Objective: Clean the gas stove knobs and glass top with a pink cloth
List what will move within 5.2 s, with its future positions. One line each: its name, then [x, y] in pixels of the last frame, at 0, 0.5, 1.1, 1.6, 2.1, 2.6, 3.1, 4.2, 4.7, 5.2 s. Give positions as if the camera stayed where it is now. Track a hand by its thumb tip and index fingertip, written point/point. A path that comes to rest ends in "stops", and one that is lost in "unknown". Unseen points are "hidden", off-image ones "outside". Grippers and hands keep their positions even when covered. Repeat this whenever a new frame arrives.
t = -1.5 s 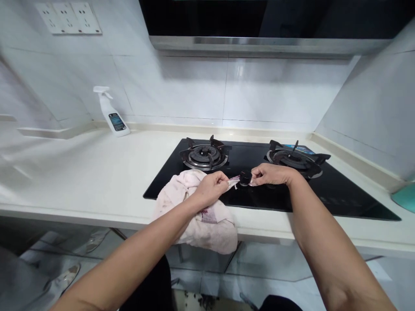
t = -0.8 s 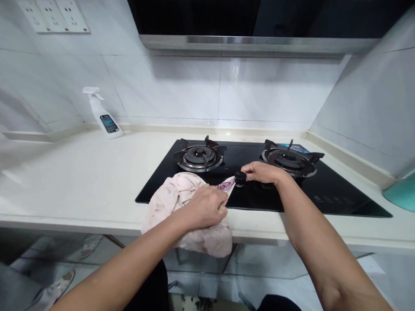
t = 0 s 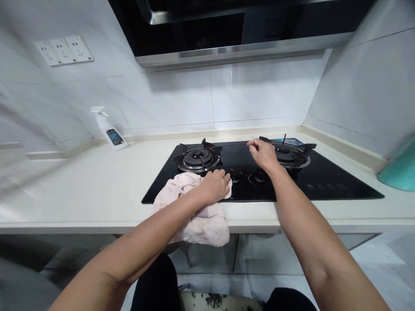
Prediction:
pink cloth: [192, 209] [192, 209] [192, 209] [192, 209] [194, 210] [187, 214] [210, 212] [320, 170] [281, 192] [201, 191]
left hand: [228, 185]/[229, 178] [230, 193]/[234, 186] [237, 195]/[237, 186] [247, 194]/[242, 182] [241, 193]/[238, 187] [174, 191]/[178, 180] [162, 193]/[165, 191] [160, 192]/[166, 191] [165, 195]/[169, 192] [166, 196]/[170, 192]
right hand: [251, 147]/[247, 146] [253, 145]/[249, 144] [254, 144]/[249, 143] [253, 145]/[248, 144] [264, 149]/[259, 148] [195, 218]/[196, 189] [212, 202]/[216, 196] [319, 169]/[339, 152] [267, 192]/[272, 185] [196, 206]/[198, 186]

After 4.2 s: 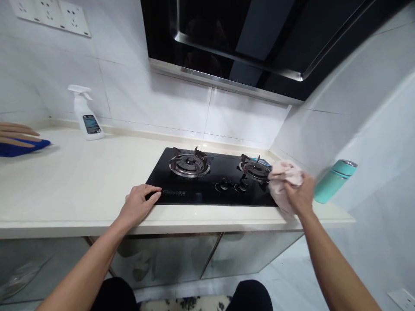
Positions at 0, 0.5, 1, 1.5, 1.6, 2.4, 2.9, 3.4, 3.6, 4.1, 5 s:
pink cloth: [284, 186] [259, 199] [200, 194] [231, 199] [248, 198] [231, 171] [220, 173] [232, 182] [231, 181] [219, 169] [205, 188]
right hand: [284, 184]/[295, 175] [250, 199]/[252, 194] [195, 207]/[197, 189] [235, 206]/[237, 193] [251, 202]/[253, 192] [232, 170]/[235, 168] [226, 168]/[230, 163] [235, 184]/[235, 171] [235, 185]/[235, 174] [220, 172]/[222, 167] [204, 195]/[207, 191]

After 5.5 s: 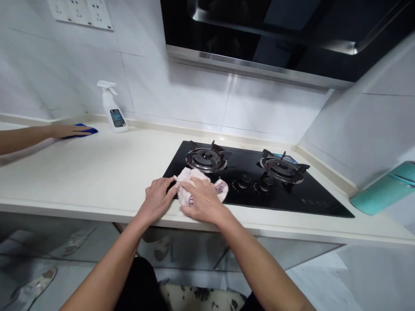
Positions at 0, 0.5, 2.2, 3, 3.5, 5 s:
pink cloth: [196, 189] [227, 193] [262, 186] [249, 188] [254, 195] [260, 209]
left hand: [176, 186]/[177, 180] [177, 185]/[178, 184] [179, 196]/[179, 190] [178, 191]/[179, 187] stops
right hand: [182, 209]/[182, 185] [235, 205]/[230, 196] [268, 166]/[268, 170] [247, 179]/[247, 175] [246, 198]/[252, 185] [259, 203]/[257, 196]

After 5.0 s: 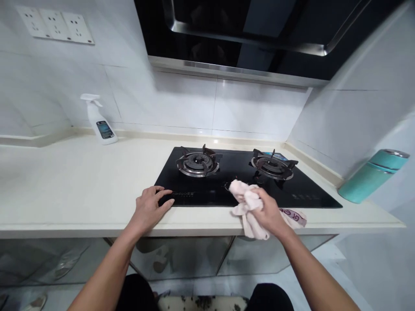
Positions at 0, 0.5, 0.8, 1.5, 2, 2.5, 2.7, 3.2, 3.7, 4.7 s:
pink cloth: [252, 209] [282, 201] [265, 208] [188, 202] [205, 201] [215, 190] [217, 179] [216, 192] [251, 207] [229, 213]
left hand: [171, 199]/[171, 193] [171, 199]/[172, 193] [171, 199]/[172, 193] [173, 199]/[171, 181] [205, 207]/[208, 190] [223, 185]/[230, 176] [227, 175]/[233, 167] [224, 191]/[227, 182] [266, 219]/[266, 201] [202, 212]/[214, 202]
right hand: [250, 203]/[248, 196] [281, 195]/[278, 187] [263, 201]/[262, 197] [193, 183]/[190, 181] [248, 187]/[243, 182] [288, 198]/[286, 197] [294, 198]/[290, 200] [291, 200]/[288, 202] [292, 199]/[288, 199] [243, 190]/[242, 193]

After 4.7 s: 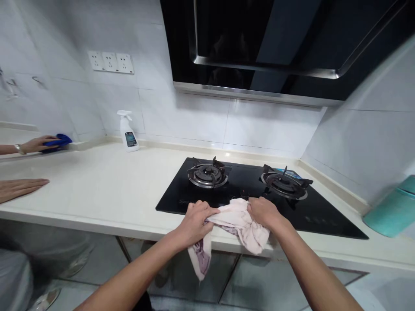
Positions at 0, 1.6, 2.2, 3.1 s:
pink cloth: [235, 226] [253, 224] [249, 225] [318, 214]
left hand: [208, 221]/[220, 213] [217, 224]/[217, 223] [214, 219]/[213, 224] [214, 220]/[213, 224]
right hand: [250, 204]/[250, 208] [281, 199]/[278, 200] [274, 205]/[274, 211] [305, 195]/[306, 200]

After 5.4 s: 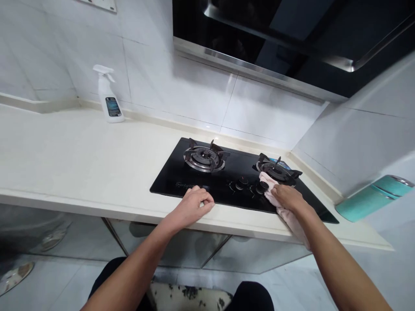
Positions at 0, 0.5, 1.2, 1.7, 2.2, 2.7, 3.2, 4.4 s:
pink cloth: [280, 201] [272, 217] [242, 213] [235, 212] [236, 211] [235, 212] [221, 211] [224, 207]
left hand: [212, 203]/[211, 209] [213, 204]/[212, 208] [214, 213]/[216, 200] [208, 213]/[208, 207] [218, 223]/[221, 196] [217, 215]/[220, 198] [204, 207]/[206, 202] [202, 202]/[206, 191]
right hand: [270, 190]/[272, 196] [247, 195]/[246, 200] [278, 212]/[270, 209] [240, 189]/[239, 185] [242, 168]/[242, 167] [245, 200]/[245, 186] [224, 206]/[225, 189] [245, 194]/[243, 188]

